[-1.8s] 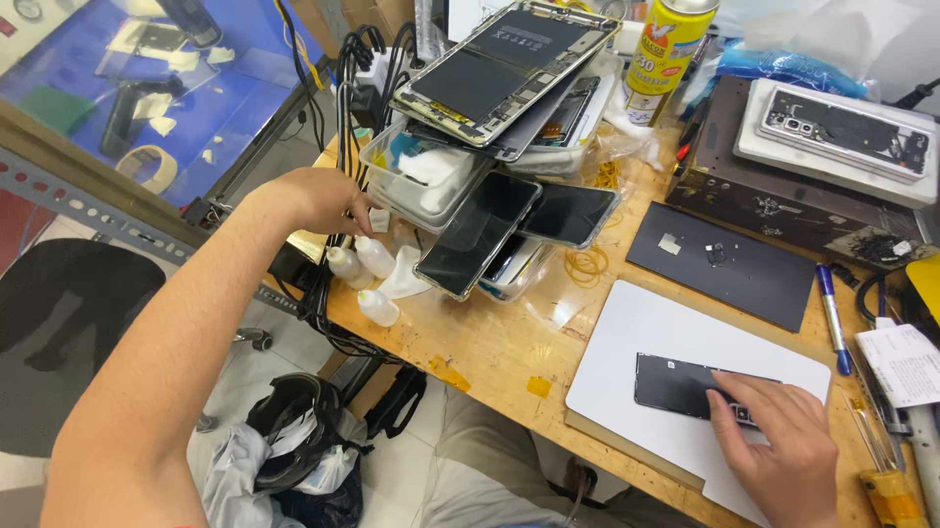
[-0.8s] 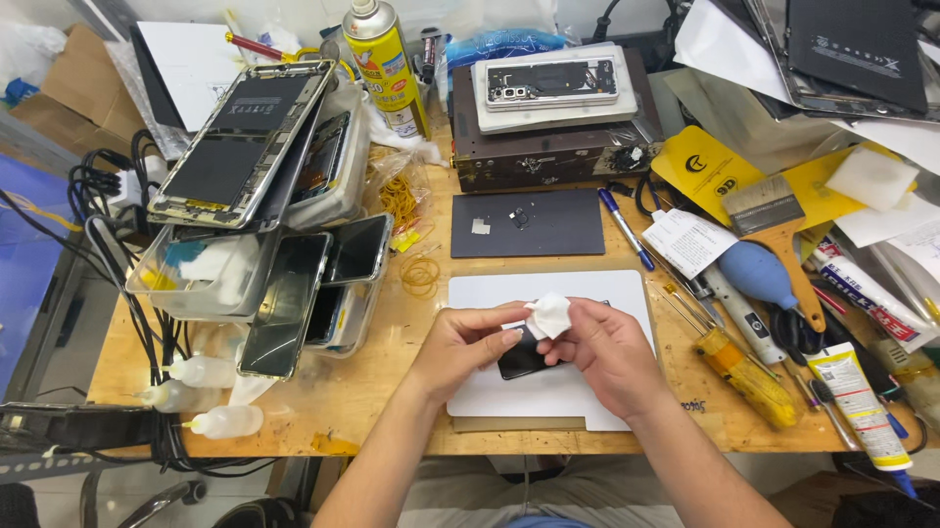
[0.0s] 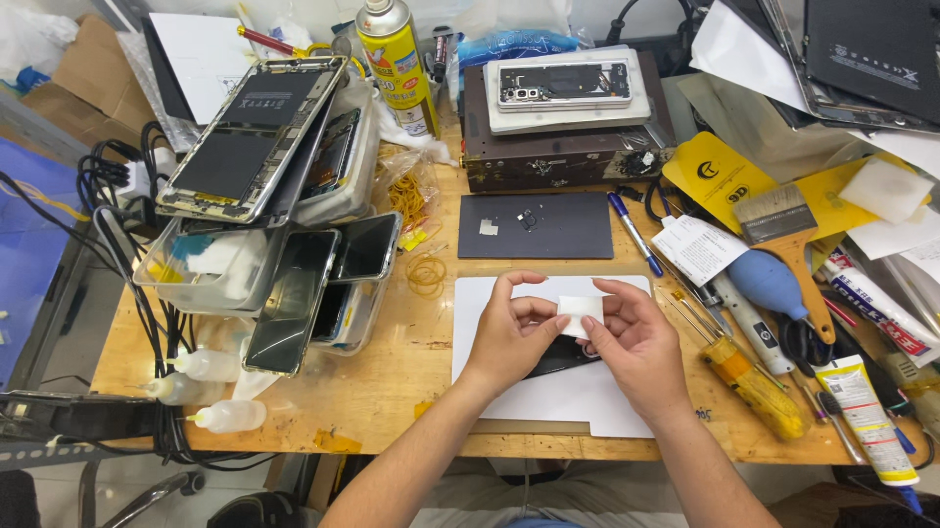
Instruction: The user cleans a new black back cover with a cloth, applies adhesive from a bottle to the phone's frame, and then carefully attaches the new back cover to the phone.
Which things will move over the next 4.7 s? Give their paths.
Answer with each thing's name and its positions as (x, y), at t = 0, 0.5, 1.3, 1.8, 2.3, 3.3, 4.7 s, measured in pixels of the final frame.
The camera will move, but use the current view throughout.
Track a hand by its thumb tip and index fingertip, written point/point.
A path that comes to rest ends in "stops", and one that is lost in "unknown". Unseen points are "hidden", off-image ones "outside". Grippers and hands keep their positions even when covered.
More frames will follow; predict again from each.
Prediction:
small white wipe: (579, 312) (575, 314) (562, 325) (644, 314) (608, 315) (301, 387) (301, 387)
larger white cleaning cloth: (253, 381) (253, 381) (253, 381) (253, 381) (253, 381) (230, 365) (558, 351)
left hand: (566, 321)/(541, 282) (566, 325)/(536, 275) (555, 322)/(535, 295) (558, 381)/(550, 304) (416, 376)/(384, 380) (227, 392)/(229, 388) (536, 352)/(543, 354)
right hand: (584, 323)/(597, 279) (581, 323)/(586, 291) (576, 335)/(576, 323) (654, 324)/(670, 327) (606, 322)/(612, 308) (354, 413)/(334, 390) (592, 333)/(589, 338)

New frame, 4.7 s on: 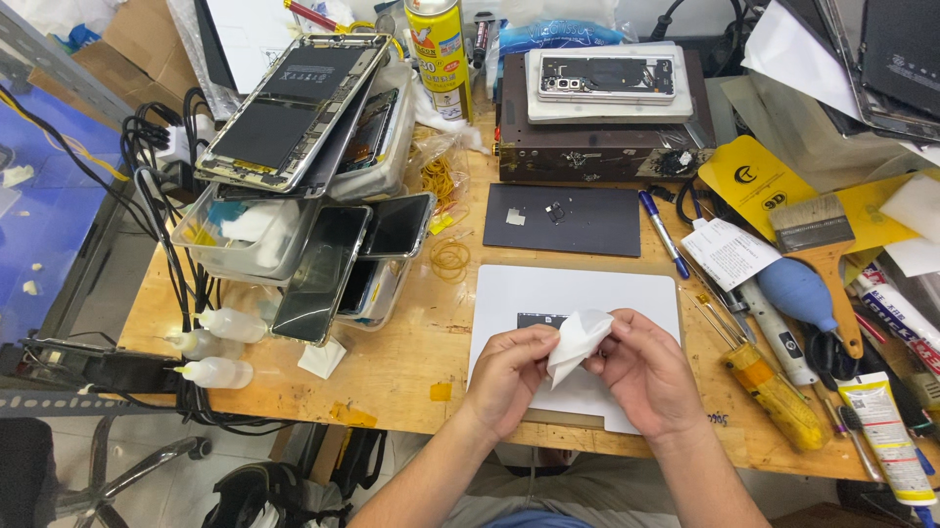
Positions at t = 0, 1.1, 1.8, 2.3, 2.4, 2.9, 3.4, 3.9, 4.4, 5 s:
larger white cleaning cloth: (577, 342) (571, 337) (585, 348) (570, 328) (570, 329) (596, 308) (618, 344) (606, 345) stops
left hand: (555, 341)/(562, 343) (547, 331)/(547, 316) (572, 337)/(571, 355) (567, 324)/(568, 305) (561, 320)/(549, 303) (545, 348)/(537, 333) (376, 68)/outside (382, 82)/(376, 27) (395, 64)/(349, 49) (388, 63)/(364, 51)
right hand: (614, 326)/(610, 331) (605, 357)/(600, 353) (610, 323)/(601, 306) (581, 334)/(583, 320) (587, 333)/(588, 330) (595, 320)/(603, 294) (624, 349)/(627, 340) (617, 349)/(616, 341) (616, 345)/(613, 335) (620, 356)/(612, 338)

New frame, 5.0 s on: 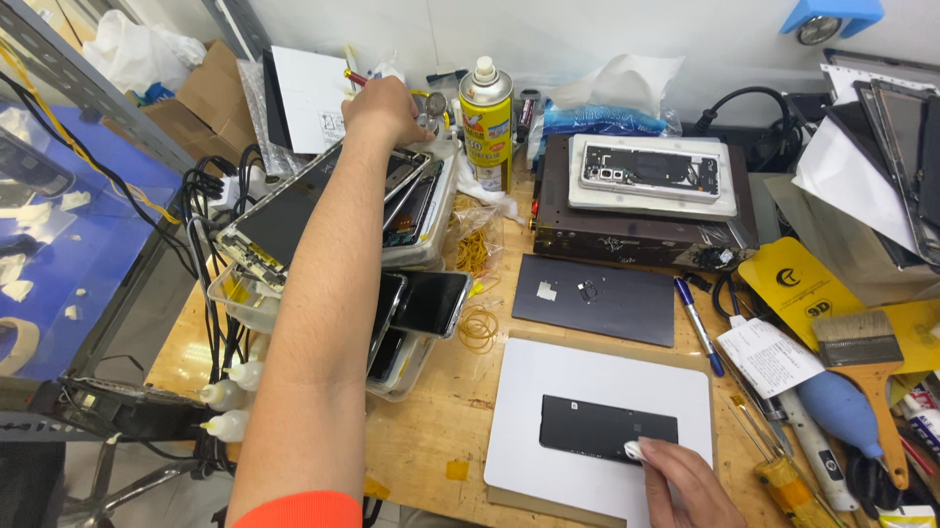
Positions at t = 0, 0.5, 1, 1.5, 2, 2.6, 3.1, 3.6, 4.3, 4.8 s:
black phone back cover: (608, 431) (608, 431) (608, 431) (608, 431) (608, 431) (615, 431) (607, 367) (596, 360) (607, 373) (597, 385)
larger white cleaning cloth: (633, 449) (554, 258) (544, 234) (534, 209) (523, 182) (725, 413) (701, 411) (637, 417) (642, 360) (636, 370)
left hand: (435, 137)/(413, 123) (474, 306)/(463, 274) (550, 447)/(536, 412) (549, 446)/(537, 413) (541, 441)/(540, 417) (602, 469)/(613, 397) (623, 366)/(617, 353) (607, 361)/(605, 340) (609, 357)/(613, 355) (593, 348)/(598, 320)
right hand: (647, 463)/(640, 444) (565, 260)/(559, 250) (435, 119)/(427, 130) (439, 117)/(420, 111) (555, 197)/(522, 183) (738, 427)/(743, 419) (697, 422)/(710, 402) (639, 422)/(642, 419) (646, 359)/(652, 354) (636, 372)/(647, 366)

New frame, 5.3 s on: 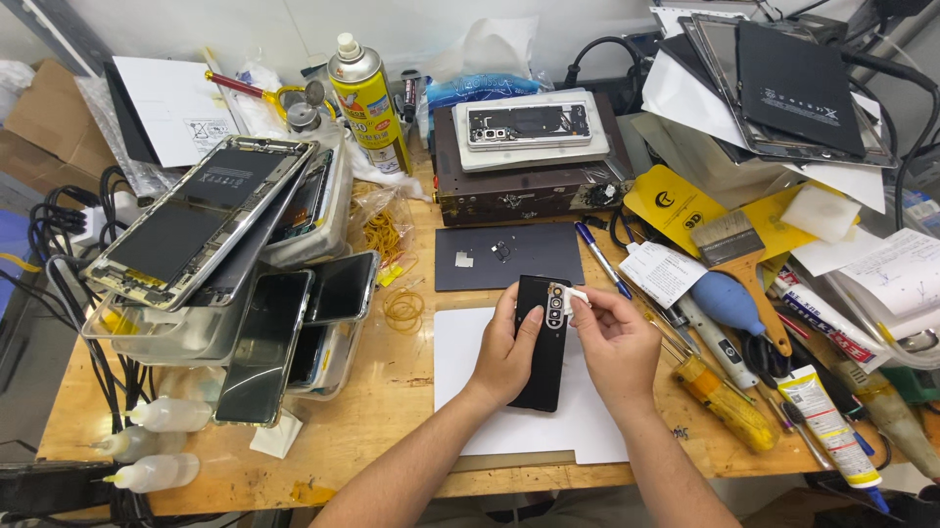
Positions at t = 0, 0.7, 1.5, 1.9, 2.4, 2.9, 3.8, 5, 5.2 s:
black phone back cover: (539, 343) (535, 351) (551, 325) (493, 295) (504, 305) (505, 308) (516, 321) (524, 336) (525, 336)
larger white cleaning cloth: (576, 299) (582, 294) (597, 277) (554, 315) (538, 315) (534, 302) (569, 248) (529, 260) (560, 257)
left hand: (530, 307)/(532, 279) (542, 312)/(550, 286) (532, 325)/(536, 309) (483, 269)/(473, 256) (502, 275)/(492, 269) (502, 273)/(498, 276) (521, 287)/(520, 278) (532, 310)/(535, 284) (533, 311)/(537, 285)
right hand: (572, 300)/(577, 290) (584, 300)/(587, 286) (600, 279)/(590, 272) (554, 319)/(557, 304) (539, 315)/(538, 300) (532, 303)/(534, 290) (568, 249)/(571, 232) (531, 265)/(531, 263) (560, 264)/(557, 258)

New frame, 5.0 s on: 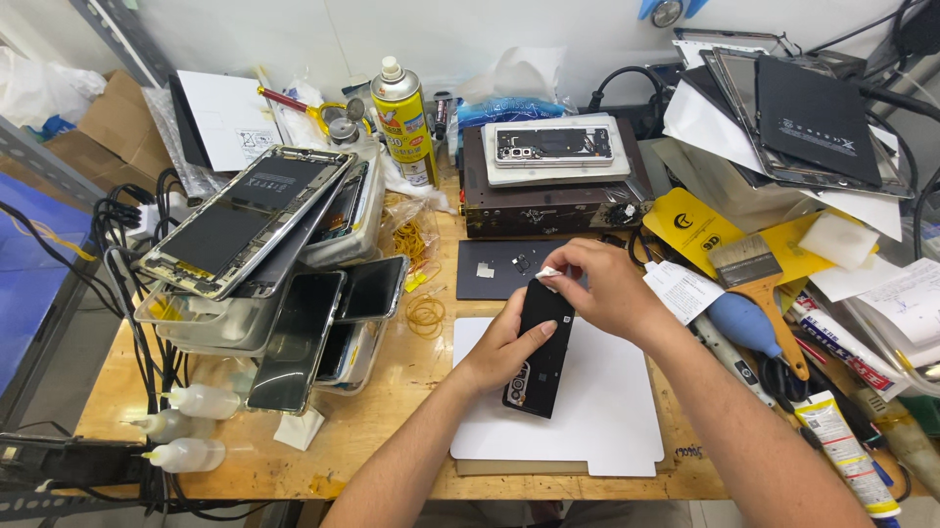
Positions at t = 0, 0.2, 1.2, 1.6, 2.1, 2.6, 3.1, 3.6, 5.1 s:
black phone back cover: (539, 348) (539, 347) (538, 348) (539, 347) (538, 340) (535, 338) (532, 329) (526, 323) (520, 315)
larger white cleaning cloth: (548, 273) (579, 272) (567, 182) (538, 283) (535, 263) (528, 272) (551, 284) (552, 289) (542, 280)
left hand: (549, 321)/(553, 297) (550, 322)/(554, 298) (549, 318)/(548, 288) (548, 319)/(552, 303) (561, 319)/(566, 318) (545, 313)/(548, 306) (540, 302)/(540, 299) (528, 295)/(530, 294) (522, 284)/(523, 286)
right hand: (550, 278)/(550, 276) (578, 278)/(576, 272) (569, 193)/(575, 141) (548, 282)/(539, 275) (547, 265)/(545, 253) (536, 275)/(534, 266) (560, 284)/(557, 278) (553, 293)/(555, 287) (542, 279)/(548, 280)

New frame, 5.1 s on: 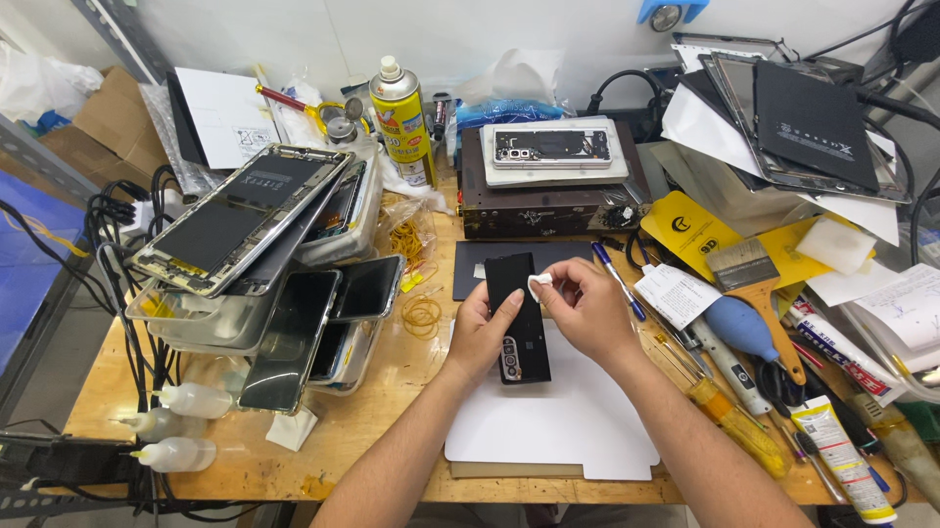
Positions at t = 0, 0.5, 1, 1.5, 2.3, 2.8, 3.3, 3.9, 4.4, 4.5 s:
black phone back cover: (517, 318) (494, 299) (491, 295) (526, 303) (544, 343) (537, 339) (529, 327) (525, 317) (509, 307) (506, 304)
larger white cleaning cloth: (539, 283) (545, 345) (560, 330) (604, 296) (575, 278) (558, 272) (575, 265) (563, 253) (539, 291) (537, 304)
left hand: (519, 287)/(520, 289) (492, 268)/(492, 271) (481, 268)/(475, 267) (498, 281)/(507, 288) (547, 327)/(552, 320) (541, 319)/(546, 314) (531, 304)/(536, 301) (518, 299)/(518, 299) (499, 284)/(501, 283) (493, 282)/(495, 281)
right hand: (539, 283)/(545, 284) (544, 346)/(546, 345) (552, 328)/(555, 327) (605, 309)/(606, 295) (579, 285)/(570, 274) (558, 275)/(549, 268) (575, 276)/(570, 268) (558, 252)/(558, 244) (534, 290)/(536, 292) (537, 303)/(539, 303)

